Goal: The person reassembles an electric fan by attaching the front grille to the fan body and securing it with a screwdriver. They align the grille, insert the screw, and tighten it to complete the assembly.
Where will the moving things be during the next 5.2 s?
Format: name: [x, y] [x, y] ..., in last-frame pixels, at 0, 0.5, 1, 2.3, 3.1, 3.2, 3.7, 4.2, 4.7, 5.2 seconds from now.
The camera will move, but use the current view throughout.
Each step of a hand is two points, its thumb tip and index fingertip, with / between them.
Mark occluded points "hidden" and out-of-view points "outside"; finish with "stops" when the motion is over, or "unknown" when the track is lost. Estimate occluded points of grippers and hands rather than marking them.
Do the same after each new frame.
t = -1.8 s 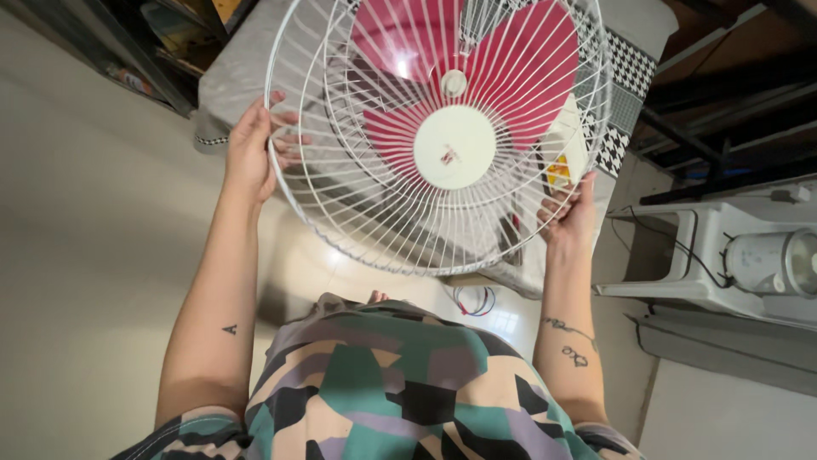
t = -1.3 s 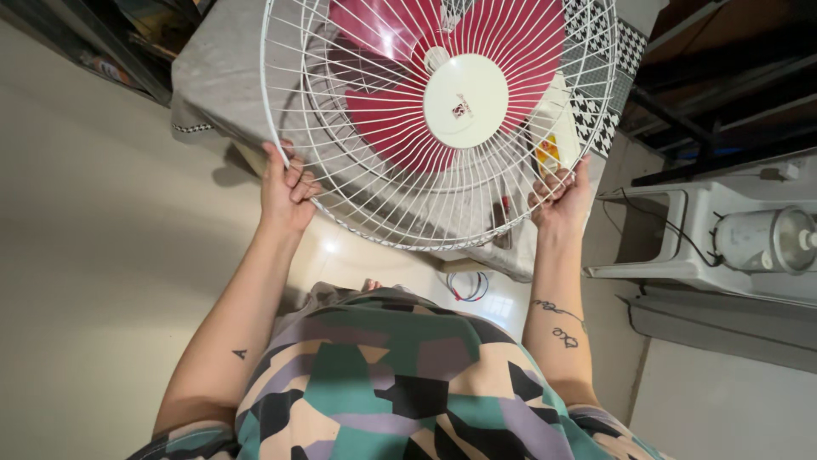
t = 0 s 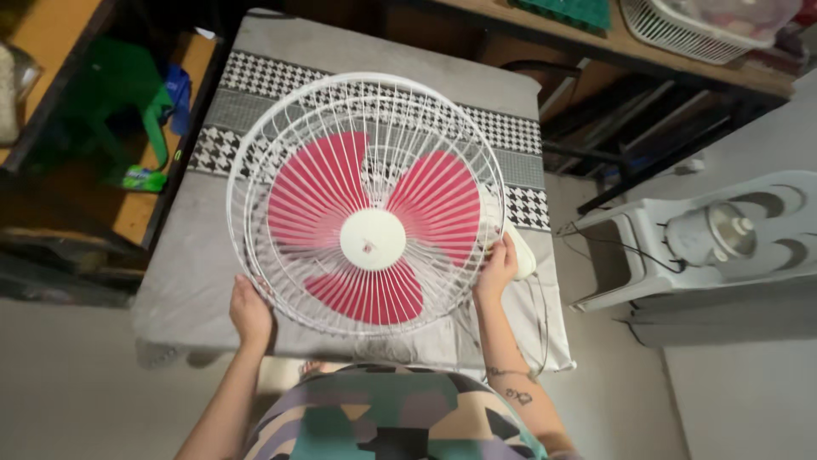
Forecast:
left hand: [239, 278]/[262, 283] [254, 275]/[259, 281] [246, 186]/[246, 180] [241, 193]/[244, 194] [240, 188]/[236, 185] [237, 187]/[235, 184] [238, 187]/[233, 184] [241, 188]/[243, 189] [239, 192]/[239, 193] [240, 189]/[243, 182]
right hand: [500, 243]/[499, 231] [505, 239]/[508, 229] [505, 233]/[504, 232] [503, 211]/[504, 216] [504, 220]/[507, 225] [506, 218]/[509, 224] [500, 200]/[505, 208] [496, 203]/[500, 208] stops

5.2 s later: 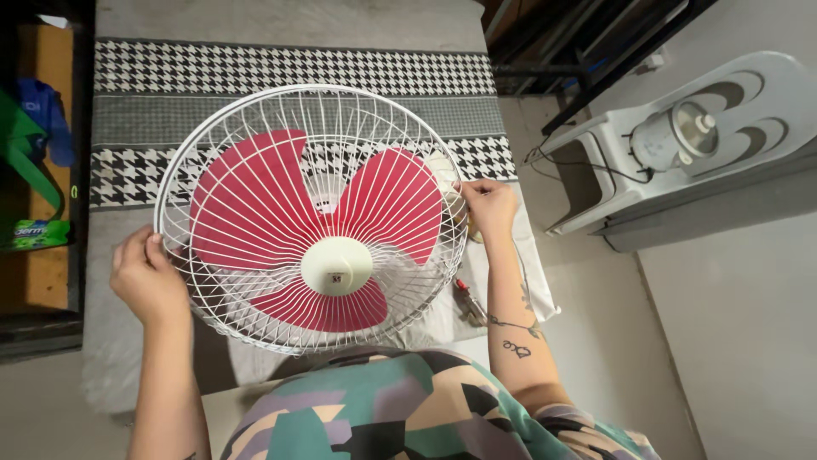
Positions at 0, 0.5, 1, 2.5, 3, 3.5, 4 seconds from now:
left hand: [151, 242]/[153, 232] [159, 225]/[166, 228] [164, 226]/[179, 227] [162, 236]/[164, 227] [203, 307]/[219, 298] [209, 318]/[235, 309] [267, 340]/[275, 330]
right hand: [458, 184]/[466, 186] [461, 181]/[458, 157] [333, 91]/[340, 89] [300, 146]/[287, 90] [310, 136]/[292, 82] [317, 134]/[295, 85] [311, 122]/[327, 109]

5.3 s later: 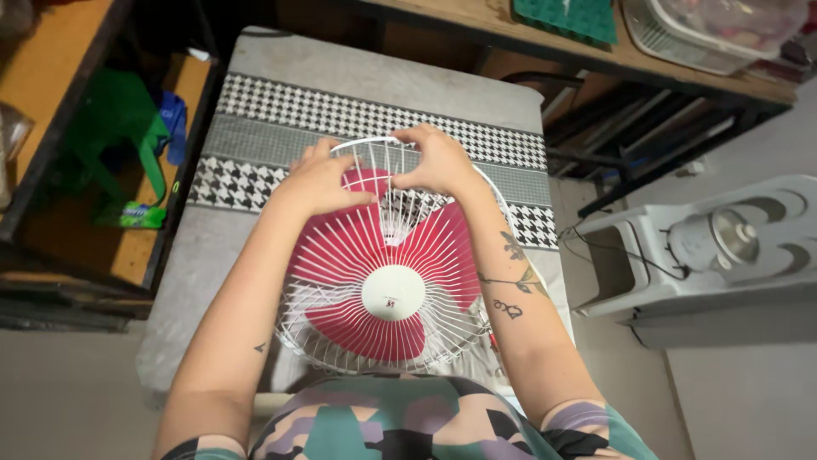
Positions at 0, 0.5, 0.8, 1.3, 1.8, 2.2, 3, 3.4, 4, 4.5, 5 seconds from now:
white wire front fan grille: [393, 279] [393, 278] [392, 278] [389, 277] [388, 267] [410, 269] [393, 268] [392, 268] [395, 269] [388, 272] [400, 269]
left hand: [372, 206]/[351, 162] [371, 184]/[346, 149] [368, 182]/[347, 151] [367, 179]/[337, 155] [501, 283]/[508, 252] [496, 288]/[507, 250] [490, 255]/[477, 221] [488, 251]/[475, 220] [498, 258]/[518, 233] [499, 245]/[520, 241] [487, 251]/[513, 245]
right hand: [395, 184]/[394, 137] [475, 253]/[511, 192] [482, 289]/[515, 246] [485, 289]/[511, 243] [484, 286]/[513, 241] [507, 301]/[504, 289] [502, 297]/[494, 302] [494, 312]/[497, 296] [492, 306]/[492, 294] [496, 309]/[491, 300] [483, 318]/[511, 280]

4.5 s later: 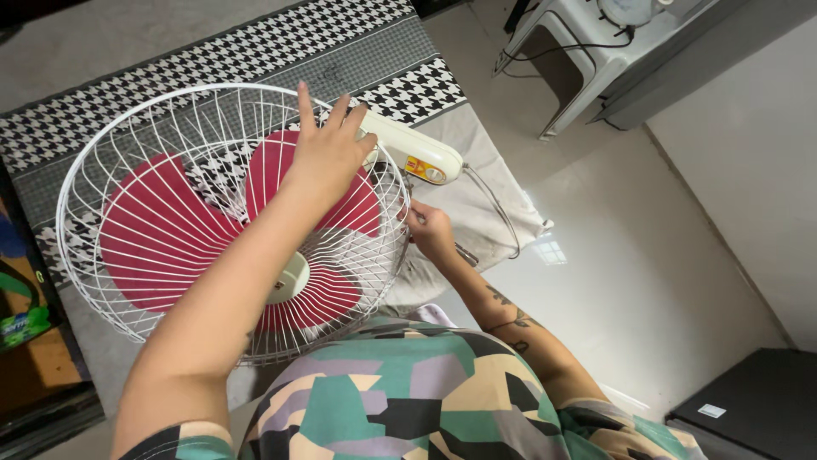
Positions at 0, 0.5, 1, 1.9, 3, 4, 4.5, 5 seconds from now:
left hand: [350, 155]/[371, 135] [351, 164]/[379, 138] [345, 162]/[375, 136] [392, 159]/[384, 146] [400, 157]/[380, 134] [417, 245]/[411, 207] [395, 132]/[394, 113] [369, 134]/[355, 129]
right hand: [407, 211]/[401, 202] [373, 242]/[390, 181] [413, 209]/[394, 204] [412, 210]/[397, 198] [406, 200]/[401, 207] [408, 194]/[409, 210] stops

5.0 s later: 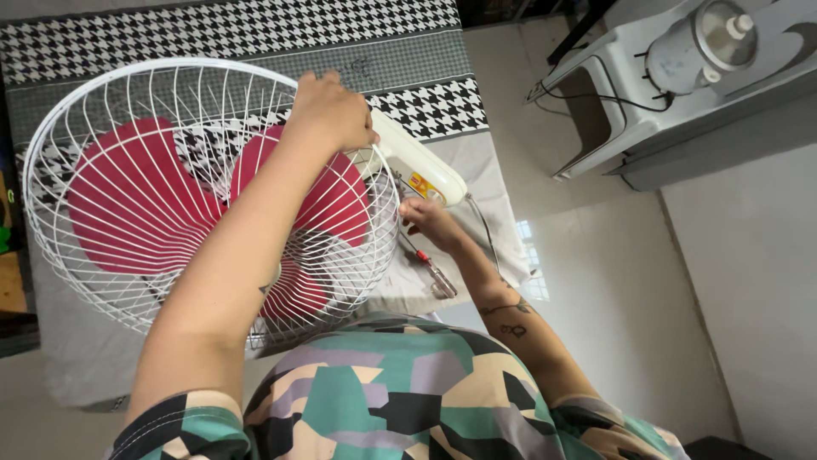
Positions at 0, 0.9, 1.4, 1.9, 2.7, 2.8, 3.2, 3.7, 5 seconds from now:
screwdriver with red and clear handle: [428, 262] [428, 262] [428, 262] [424, 255] [420, 228] [420, 228] [420, 229] [418, 230] [414, 233]
left hand: [374, 144]/[361, 134] [386, 175]/[403, 183] [389, 183]/[403, 192] [388, 183]/[402, 189] stops
right hand: [399, 208]/[402, 222] [402, 203]/[402, 190] [411, 221]/[414, 208] [422, 269]/[433, 256] [421, 242]/[422, 225] [420, 242]/[422, 225] [420, 244]/[421, 226] [417, 243]/[419, 226] [416, 254]/[420, 243]

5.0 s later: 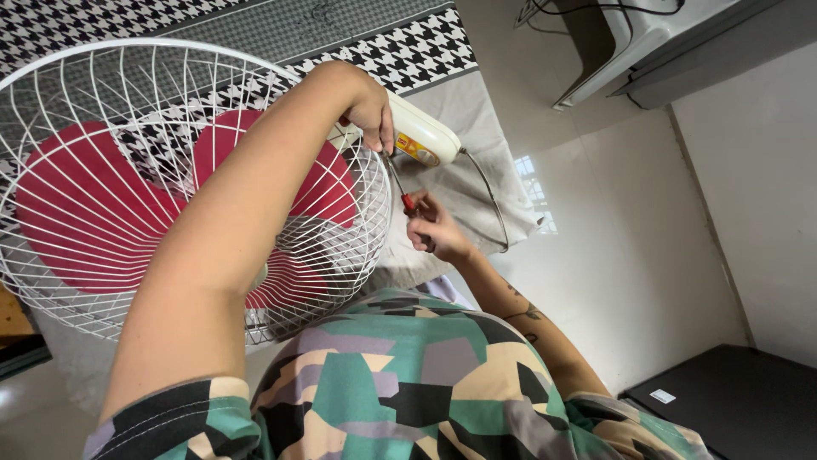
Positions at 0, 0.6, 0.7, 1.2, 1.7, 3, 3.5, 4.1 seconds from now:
screwdriver with red and clear handle: [408, 203] [410, 199] [411, 198] [409, 197] [410, 194] [422, 188] [412, 199] [419, 191]
right hand: [414, 225]/[416, 212] [413, 223]/[420, 212] [419, 209]/[415, 206] [427, 212]/[418, 211] [422, 212]/[412, 210] [442, 211]/[446, 204] [432, 236]/[431, 222] [433, 208]/[431, 211]

